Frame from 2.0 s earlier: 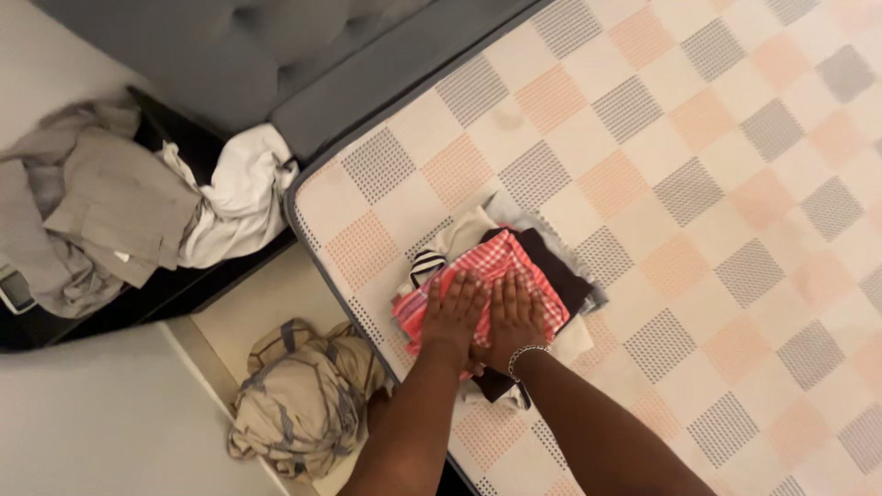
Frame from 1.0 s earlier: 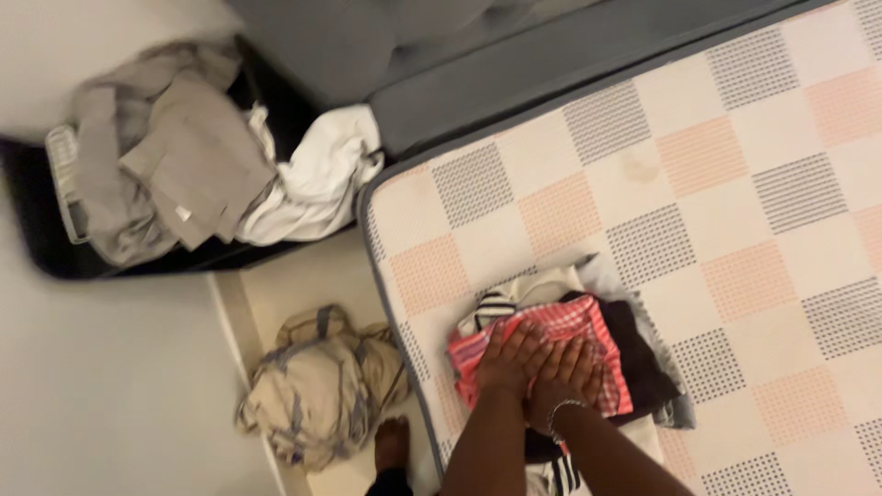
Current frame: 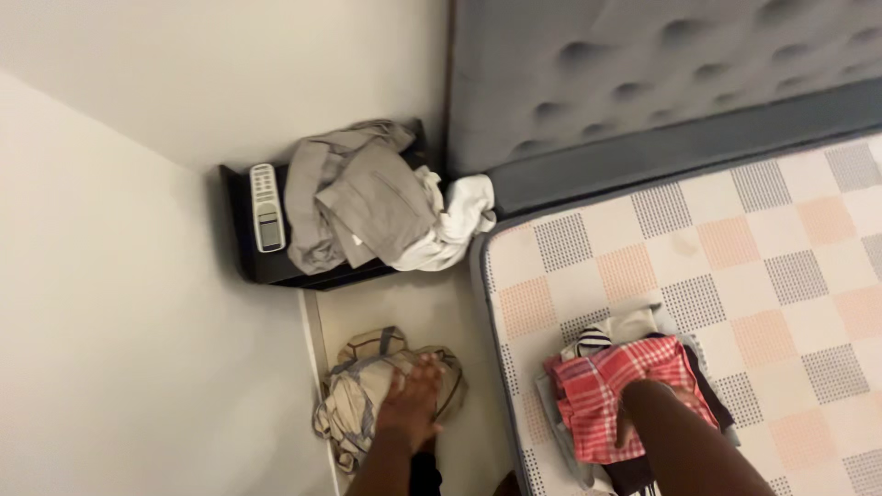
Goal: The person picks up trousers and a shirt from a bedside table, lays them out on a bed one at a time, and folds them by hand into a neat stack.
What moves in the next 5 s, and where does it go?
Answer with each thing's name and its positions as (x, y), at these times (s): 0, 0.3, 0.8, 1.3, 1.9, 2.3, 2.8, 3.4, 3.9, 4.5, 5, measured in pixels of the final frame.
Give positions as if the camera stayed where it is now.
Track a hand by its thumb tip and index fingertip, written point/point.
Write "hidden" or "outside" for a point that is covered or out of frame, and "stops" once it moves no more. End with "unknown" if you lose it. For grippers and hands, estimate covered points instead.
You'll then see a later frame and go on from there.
grey trousers: (358, 197) (358, 197) (353, 191) (330, 208) (234, 197) hidden hidden hidden hidden hidden hidden
left hand: (437, 432)/(439, 369) (414, 368)/(387, 316) (384, 349)/(342, 319) (365, 379)/(331, 348) (268, 305)/(228, 265) unknown
right hand: (616, 446)/(636, 377) (496, 348)/(512, 299) (388, 242)/(431, 234) (392, 182)/(399, 192) outside unknown

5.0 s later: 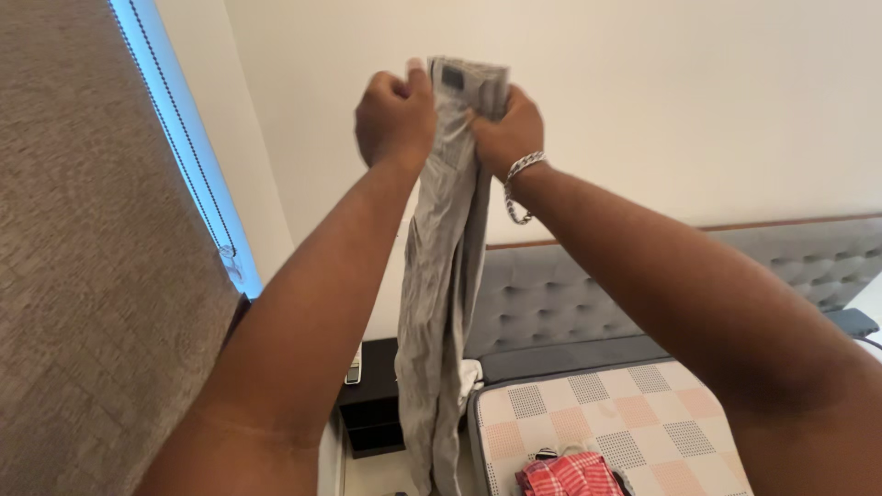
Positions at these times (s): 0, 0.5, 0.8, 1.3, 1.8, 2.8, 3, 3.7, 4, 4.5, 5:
grey trousers: (441, 262) (499, 232) (524, 234) (468, 260) (455, 249) (439, 269) (422, 269) (505, 239) (506, 256) (481, 243) (483, 280)
left hand: (416, 71)/(408, 101) (441, 207)/(456, 215) (488, 223)/(496, 201) (486, 153)/(485, 141) (438, 119)/(424, 107) (425, 144)/(402, 127) (411, 130)/(389, 110) (478, 191)/(447, 163) (489, 205)/(484, 195) (465, 148)/(438, 151) (454, 223)/(422, 215)
right hand: (474, 112)/(482, 97) outside (633, 24)/(616, 32) (575, 143)/(564, 188) (572, 135)/(503, 189) (491, 212)/(510, 174) (491, 201)/(510, 182) (573, 76)/(578, 85) (574, 81)/(573, 93) (506, 215)/(503, 196) (514, 186)/(521, 182)

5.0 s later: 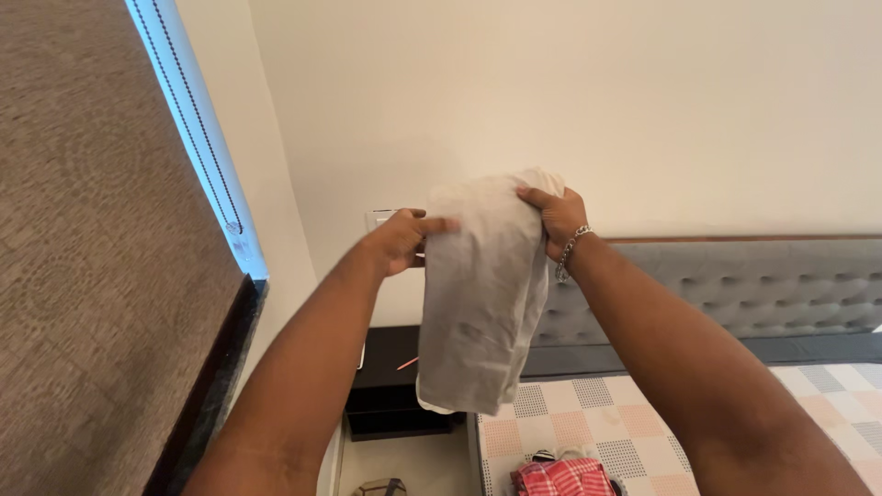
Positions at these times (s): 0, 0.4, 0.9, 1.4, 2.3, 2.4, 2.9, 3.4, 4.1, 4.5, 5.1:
grey trousers: (482, 282) (471, 266) (460, 226) (496, 159) (534, 243) (546, 245) (608, 339) (623, 443) (567, 487) (580, 486) (580, 486)
left hand: (455, 224)/(425, 215) (450, 218)/(427, 180) (436, 167)/(381, 94) (447, 64)/(411, 64) (518, 227)/(508, 214) (533, 231)/(524, 220) (603, 318)/(583, 291) (626, 409)/(615, 385) (554, 479)/(543, 424) (551, 455)/(524, 405) (500, 423)/(471, 381)
right hand: (518, 188)/(526, 185) (516, 184)/(497, 199) (497, 187)/(565, 76) (552, 67)/(570, 46) (621, 170)/(585, 174) (610, 211)/(581, 232) (624, 344)/(635, 347) (636, 440)/(650, 464) (587, 484)/outside (563, 458)/(614, 467) (519, 423)/(559, 410)

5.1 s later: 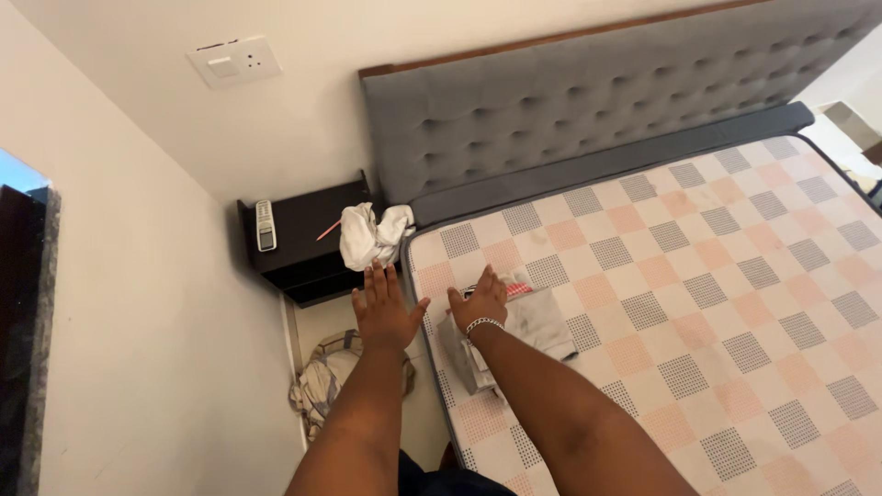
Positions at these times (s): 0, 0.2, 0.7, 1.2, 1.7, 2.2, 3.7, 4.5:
grey trousers: (526, 331) (526, 331) (526, 331) (526, 331) (521, 321) (522, 321) (338, 447) (338, 447)
white long-sleeved shirt: (373, 234) (373, 234) (373, 234) (367, 219) (389, 226) (408, 183) (432, 61) (442, 134)
left hand: (427, 300)/(386, 264) (410, 301)/(371, 268) (387, 276)/(347, 264) (376, 230)/(333, 236) (385, 238)/(377, 239) (396, 160)/(403, 154) (432, 175)/(362, 120) outside
right hand: (450, 292)/(492, 268) (439, 294)/(477, 263) (419, 273)/(448, 246) (433, 290)/(459, 277) (485, 325)/(500, 328) (466, 294)/(473, 290) outside outside

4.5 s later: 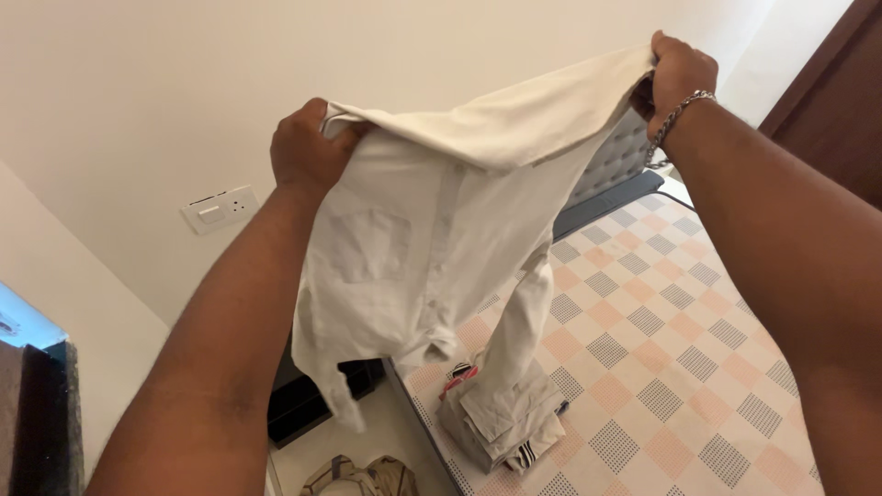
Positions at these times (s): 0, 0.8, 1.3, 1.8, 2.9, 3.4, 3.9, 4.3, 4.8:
white long-sleeved shirt: (441, 227) (456, 200) (528, 249) (550, 222) (445, 282) (456, 283) (444, 228) (462, 250) (458, 247)
left hand: (363, 115)/(329, 128) (325, 135)/(321, 165) (433, 323)/(448, 346) (392, 259)/(403, 261) (449, 231)/(446, 199) (382, 192)/(368, 178) (362, 143)/(369, 137) (408, 185)/(388, 157) (381, 146)/(360, 146)

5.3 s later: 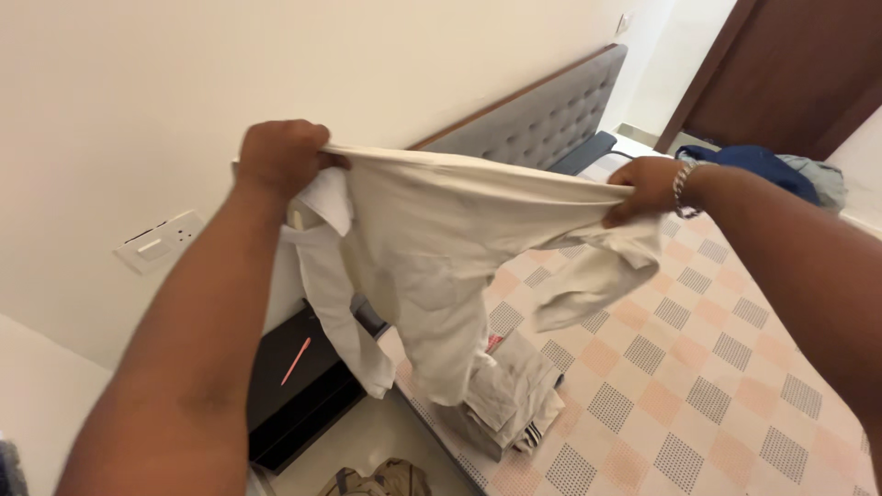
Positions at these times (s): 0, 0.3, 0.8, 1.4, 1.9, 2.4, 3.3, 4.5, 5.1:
white long-sleeved shirt: (434, 255) (451, 265) (489, 278) (577, 298) (636, 254) (704, 295) (626, 427) (613, 430) (620, 423)
left hand: (349, 161)/(315, 151) (400, 177)/(375, 166) (456, 196)/(436, 182) (539, 234)/(536, 230) unknown
right hand: (613, 221)/(615, 205) (661, 243)/(673, 232) (762, 361)/(772, 345) (854, 390)/(859, 390) outside outside outside (697, 429)/(696, 435) (727, 457)/(743, 462)

